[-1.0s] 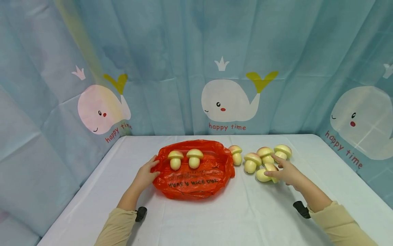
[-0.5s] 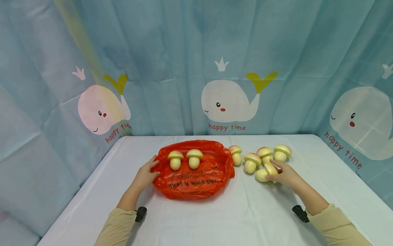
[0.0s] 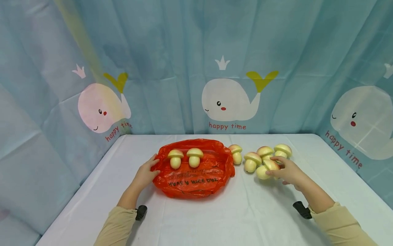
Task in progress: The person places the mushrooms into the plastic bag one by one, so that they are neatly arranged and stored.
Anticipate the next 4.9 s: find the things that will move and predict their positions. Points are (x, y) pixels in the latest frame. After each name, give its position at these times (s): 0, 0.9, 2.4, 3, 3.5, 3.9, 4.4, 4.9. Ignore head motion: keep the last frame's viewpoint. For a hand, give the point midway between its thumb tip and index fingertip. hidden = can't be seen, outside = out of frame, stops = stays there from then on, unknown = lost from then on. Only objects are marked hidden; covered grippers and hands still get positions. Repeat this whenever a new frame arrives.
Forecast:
pale yellow toy mushroom: (267, 170) (242, 149) (210, 157) stops
right hand: (266, 165) (241, 144) (206, 153) (204, 154) (204, 153) (210, 147) (230, 142) (244, 148)

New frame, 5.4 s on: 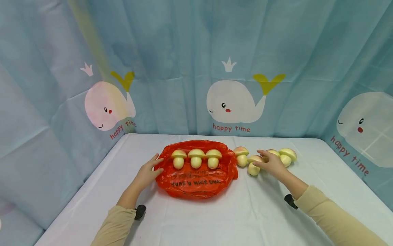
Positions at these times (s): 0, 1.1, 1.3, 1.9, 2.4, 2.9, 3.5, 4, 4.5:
pale yellow toy mushroom: (255, 165) (255, 165) (255, 164) (254, 157) (248, 153) (236, 148) (220, 148) (208, 150) (198, 154)
right hand: (252, 158) (253, 159) (253, 157) (254, 150) (249, 145) (238, 142) (222, 143) (209, 144) (197, 146)

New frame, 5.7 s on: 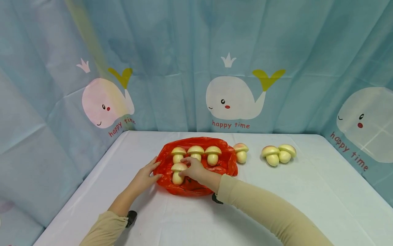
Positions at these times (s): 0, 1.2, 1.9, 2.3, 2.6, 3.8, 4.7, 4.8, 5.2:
right hand: (174, 169) (189, 158) (217, 145) (227, 146) (232, 144) (235, 147) (237, 149) (238, 150) (242, 151)

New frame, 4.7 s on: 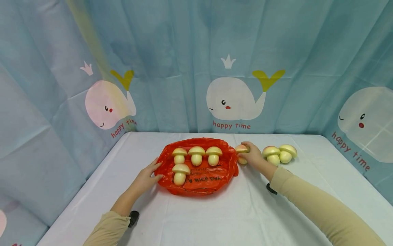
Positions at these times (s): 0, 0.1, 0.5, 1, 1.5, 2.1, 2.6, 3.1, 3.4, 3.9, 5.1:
pale yellow toy mushroom: (243, 154) (243, 155) (246, 157) (246, 152) (242, 149) (230, 150) (217, 154) (205, 165) (200, 172) (198, 176) (197, 176)
right hand: (237, 149) (239, 150) (242, 151) (245, 145) (241, 143) (229, 144) (217, 149) (202, 159) (197, 166) (193, 170) (197, 167)

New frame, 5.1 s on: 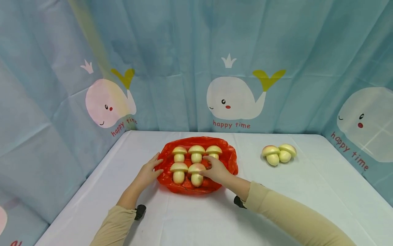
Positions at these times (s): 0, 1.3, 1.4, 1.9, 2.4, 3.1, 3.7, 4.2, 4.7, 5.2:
right hand: (197, 166) (227, 153) (229, 152) (239, 150) (248, 148) (259, 148) (262, 150) (262, 151) (261, 151) (260, 148)

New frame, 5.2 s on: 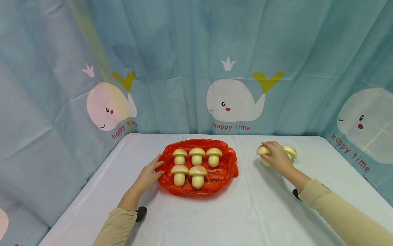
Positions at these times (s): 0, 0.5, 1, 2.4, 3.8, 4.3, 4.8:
pale yellow toy mushroom: (265, 155) (260, 152) (250, 153) (222, 163) (216, 175) stops
right hand: (260, 149) (257, 146) (249, 145) (217, 158) (215, 168) (239, 159) (264, 149)

